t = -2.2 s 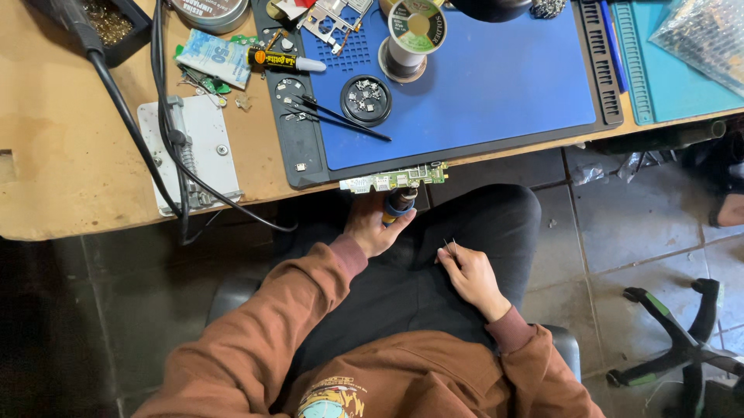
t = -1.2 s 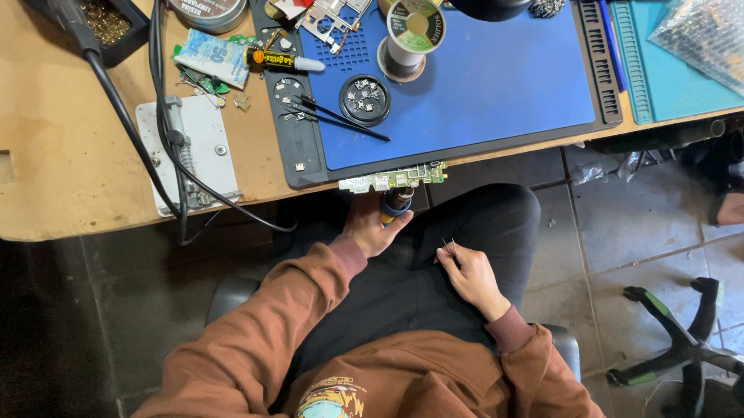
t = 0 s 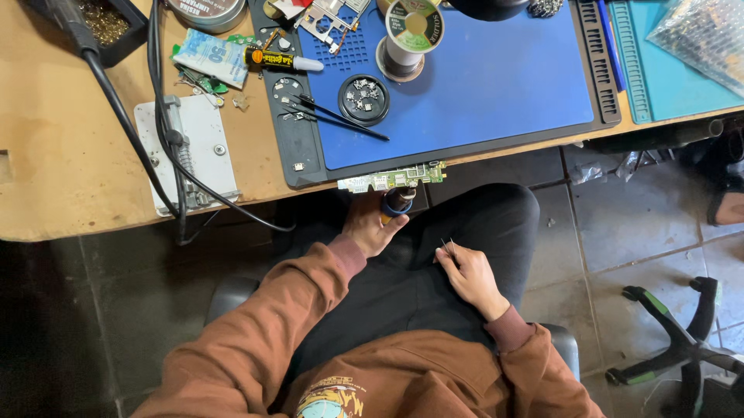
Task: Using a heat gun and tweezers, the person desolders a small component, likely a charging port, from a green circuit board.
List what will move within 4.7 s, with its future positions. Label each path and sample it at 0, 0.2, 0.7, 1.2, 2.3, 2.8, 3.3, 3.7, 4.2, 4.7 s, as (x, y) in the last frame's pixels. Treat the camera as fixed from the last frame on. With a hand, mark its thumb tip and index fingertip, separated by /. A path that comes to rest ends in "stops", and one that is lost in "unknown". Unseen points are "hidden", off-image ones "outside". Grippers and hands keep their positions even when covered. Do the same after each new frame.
silver tweezers: (449, 250) (449, 250) (448, 249) (494, 228) (459, 237) (451, 243) (433, 235) (430, 232) stops
right hand: (437, 251)/(439, 260) (438, 251)/(440, 261) (437, 251)/(440, 261) (490, 237)/(476, 220) (464, 252)/(461, 230) (437, 250)/(445, 254) (420, 242)/(426, 259) (417, 240)/(422, 259) stops

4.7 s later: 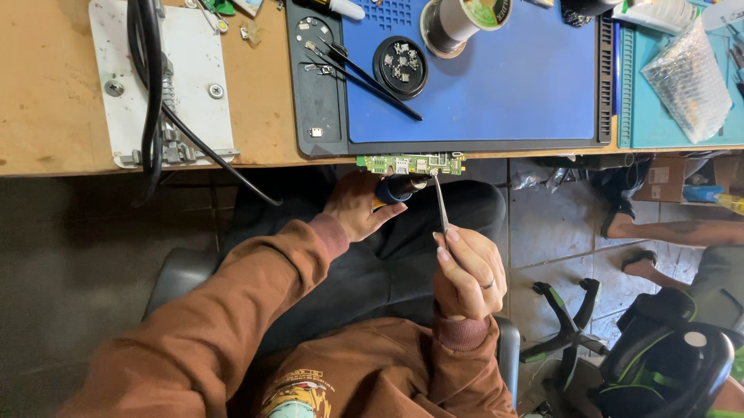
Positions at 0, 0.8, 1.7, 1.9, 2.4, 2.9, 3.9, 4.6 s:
silver tweezers: (446, 226) (464, 221) (467, 191) stops
small metal charging port: (435, 172) (459, 168) (454, 130) stops
right hand: (431, 230)/(432, 251) (452, 225)/(450, 248) (453, 194)/(452, 214) (453, 192)/(453, 213) (453, 191)/(453, 212) stops

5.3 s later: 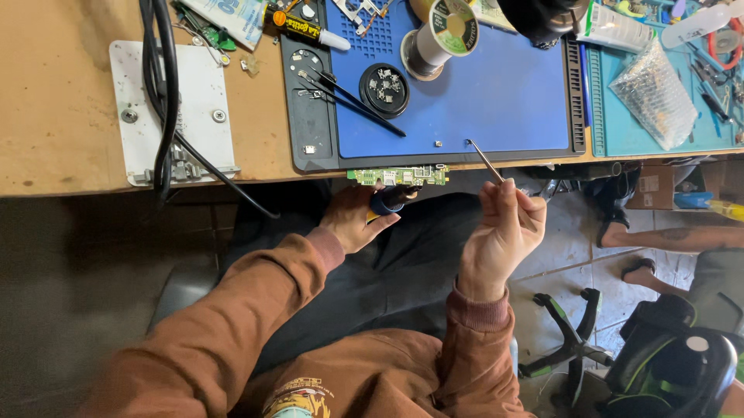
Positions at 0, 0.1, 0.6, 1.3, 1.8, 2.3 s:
silver tweezers: (500, 180) (503, 180) (486, 194) (481, 187) (500, 185) (540, 229)
small metal charging port: (438, 144) (438, 144) (438, 144) (438, 141) (470, 153) (560, 232)
right hand: (513, 186)/(516, 201) (515, 188)/(520, 201) (484, 194)/(498, 212) (477, 186)/(490, 205) (509, 192)/(514, 203) (553, 232)/(545, 235)

